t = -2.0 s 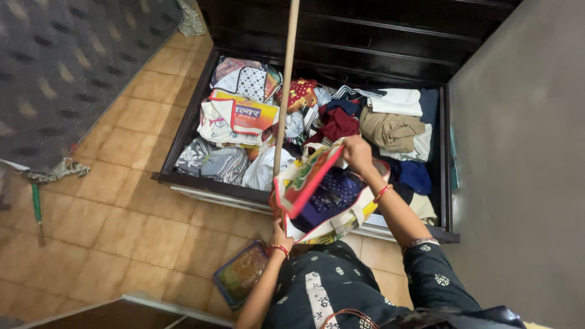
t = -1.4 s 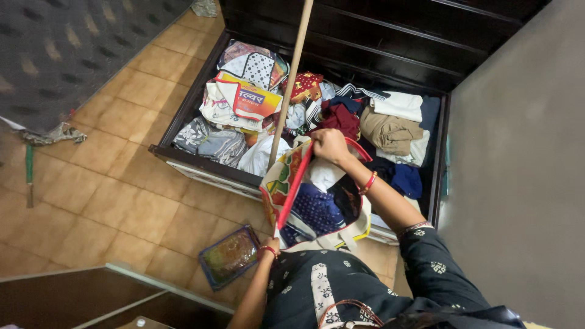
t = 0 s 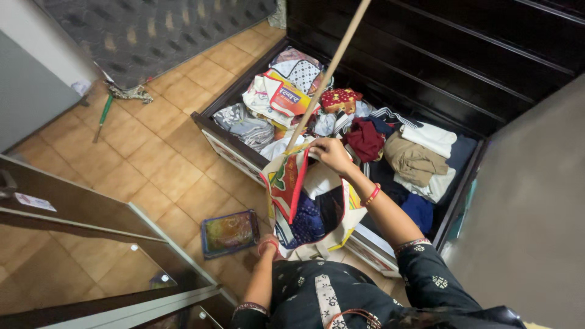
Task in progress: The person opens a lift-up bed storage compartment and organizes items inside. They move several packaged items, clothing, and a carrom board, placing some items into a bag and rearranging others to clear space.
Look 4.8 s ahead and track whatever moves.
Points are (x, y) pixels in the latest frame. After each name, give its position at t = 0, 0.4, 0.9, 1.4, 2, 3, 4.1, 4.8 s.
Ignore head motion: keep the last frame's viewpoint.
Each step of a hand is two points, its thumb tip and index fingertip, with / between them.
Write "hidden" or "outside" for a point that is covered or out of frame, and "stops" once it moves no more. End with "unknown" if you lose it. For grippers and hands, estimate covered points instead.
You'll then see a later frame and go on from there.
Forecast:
red and yellow printed tote bag with green lettering: (311, 201) (288, 199) (199, 197) (149, 177) (191, 193) stops
left hand: (276, 232)/(274, 237) (265, 237)/(269, 244) (209, 238)/(217, 244) (154, 208)/(155, 212) (189, 215)/(190, 217) (318, 213)/(315, 212) (330, 181)/(327, 181) (356, 175)/(352, 179)
right hand: (312, 149)/(310, 147) (281, 138)/(279, 135) (199, 135)/(197, 133) (141, 126)/(139, 124) (232, 168)/(236, 170) (370, 238)/(372, 244) (374, 205)/(371, 208) (408, 209)/(405, 213)

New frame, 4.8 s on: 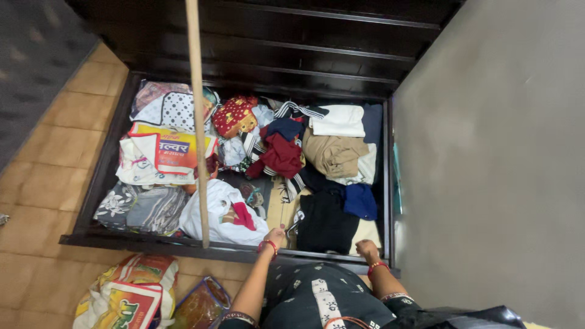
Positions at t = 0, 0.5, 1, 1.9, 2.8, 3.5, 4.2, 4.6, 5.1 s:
folded white cloth: (338, 121) (338, 121) (338, 121) (325, 143) (289, 208) (286, 240) outside outside outside
tan garment: (334, 154) (334, 154) (334, 154) (334, 154) (330, 146) (323, 221) (209, 264) (173, 309) (184, 296)
left hand: (286, 229)/(284, 232) (308, 238)/(303, 238) (309, 209)/(305, 210) (302, 172)/(292, 164) (290, 185)/(283, 190) (286, 224)/(282, 229) outside outside outside
right hand: (351, 236)/(350, 241) (363, 202)/(364, 205) (343, 145)/(347, 144) (330, 135)/(335, 129) (327, 139)/(330, 142) (332, 206)/(328, 208) (211, 278)/(208, 276) (185, 327)/(185, 325) (295, 265)/(296, 265)

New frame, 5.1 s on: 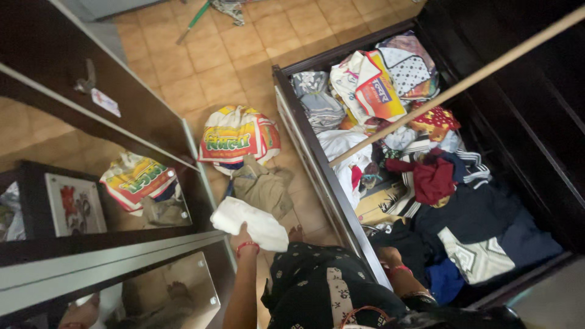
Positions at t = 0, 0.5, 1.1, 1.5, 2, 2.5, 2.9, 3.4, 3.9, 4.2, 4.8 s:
folded white cloth: (250, 224) (248, 195) (265, 195) (265, 195) (265, 195) (265, 195) (265, 195) (265, 195) (265, 195) hidden hidden
royal blue garment: (445, 280) (445, 280) (445, 280) (445, 280) (445, 280) (369, 234) (359, 240) (328, 235) (238, 182) (204, 194) (258, 183)
folded black garment: (402, 245) (402, 245) (402, 245) (402, 245) (402, 245) (402, 245) (404, 256) (398, 242) (324, 197) (276, 187) (284, 204)
left hand: (244, 220)/(240, 221) (237, 198)/(231, 213) (360, 216)/(356, 209) (387, 244)/(382, 234) (377, 261)/(375, 253) (397, 248)/(391, 244) (386, 249)/(377, 244) (369, 242)/(357, 237) (283, 201)/(271, 192) (242, 203)/(231, 198) (287, 213)/(265, 213)
right hand: (372, 249)/(371, 250) (364, 238)/(361, 238) (398, 292)/(393, 293) (433, 297)/(429, 297) (431, 267)/(435, 267) (420, 261)/(418, 259) (421, 263)/(421, 283) (420, 237)/(418, 236) (347, 209)/(347, 202) (322, 214)/(323, 207) (422, 299)/(415, 300)

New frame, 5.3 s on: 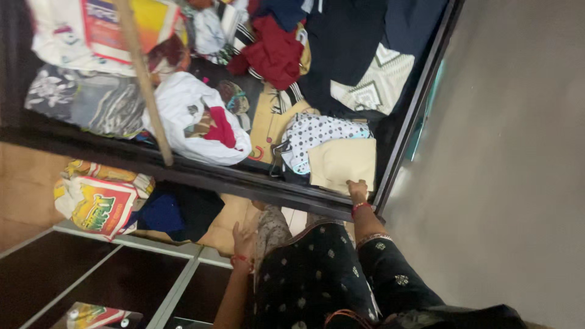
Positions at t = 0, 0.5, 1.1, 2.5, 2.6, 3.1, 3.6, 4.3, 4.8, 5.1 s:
folded cream garment: (343, 164) (342, 167) (274, 165) (257, 223) (257, 222) (263, 226) (255, 253) (234, 262) (219, 266) (194, 261)
light blue plastic hanger: hidden hidden (351, 147) (316, 145) (313, 138) (334, 155) (338, 149) (313, 136) (260, 173) (240, 191)
left hand: (258, 228)/(236, 214) (280, 222)/(265, 209) (282, 169)/(278, 176) (265, 235)/(260, 233) (265, 235)/(260, 234) (266, 243)/(268, 244) (260, 273)/(260, 273) (224, 295)/(224, 290) (190, 302)/(197, 295) (152, 311)/(160, 303)
right hand: (347, 175)/(351, 175) (370, 168)/(364, 167) (300, 192)/(297, 182) (326, 152)/(325, 147) (324, 146)/(324, 139) (350, 157)/(350, 149) (353, 149)/(352, 140) (318, 155)/(319, 144) (252, 205)/(248, 201) (224, 228)/(219, 223)

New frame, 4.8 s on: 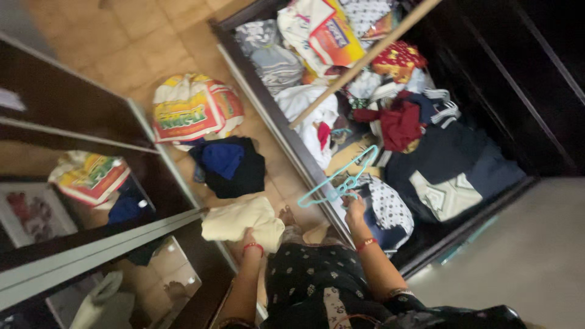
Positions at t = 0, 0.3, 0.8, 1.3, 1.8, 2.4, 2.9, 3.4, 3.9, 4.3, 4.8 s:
folded cream garment: (242, 223) (225, 204) (210, 160) (219, 163) stops
light blue plastic hanger: (342, 181) (323, 180) (299, 184) (216, 152) stops
polka dot storage bag with dark clothes: (377, 212) (377, 212) (377, 212) (377, 212) (377, 212) (377, 212) (371, 212) (386, 207) (412, 217) (464, 219) (414, 206)
left hand: (256, 216)/(253, 218) (224, 200)/(222, 202) (206, 202)/(204, 203) (230, 223)/(232, 224) (279, 196)/(277, 194) (353, 194)/(349, 188) (350, 184)/(354, 178) (375, 180)/(372, 184) (418, 184)/(421, 187) (522, 210)/(537, 190) outside/(421, 259)
right hand: (350, 189)/(349, 185) (334, 185)/(331, 180) (306, 186)/(302, 184) (264, 170)/(258, 167) (391, 242)/(388, 241) (395, 231)/(397, 231) (395, 232)/(391, 233) (443, 234)/(437, 235) (478, 257)/(479, 267) (539, 261)/(536, 271) outside

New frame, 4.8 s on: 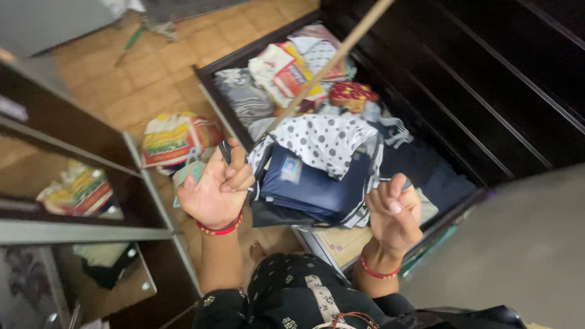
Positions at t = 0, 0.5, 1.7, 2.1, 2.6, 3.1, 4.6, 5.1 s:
polka dot storage bag with dark clothes: (313, 174) (209, 230) (199, 243) (199, 243) (199, 243) (199, 243) hidden hidden
left hand: (185, 179)/(235, 143) (102, 264)/(135, 242) (150, 303)/(160, 298) (161, 272)/(171, 267) (208, 201)/(217, 201) (253, 203)/(254, 207) (276, 107)/(275, 105) (286, 142)/(296, 137)
right hand: (395, 205)/(394, 196) (240, 177)/(229, 181) (136, 248)/(145, 249) (209, 226)/(212, 225) (287, 219)/(290, 221) (323, 251)/(323, 263) (310, 164)/(330, 170) (305, 156)/(315, 152)

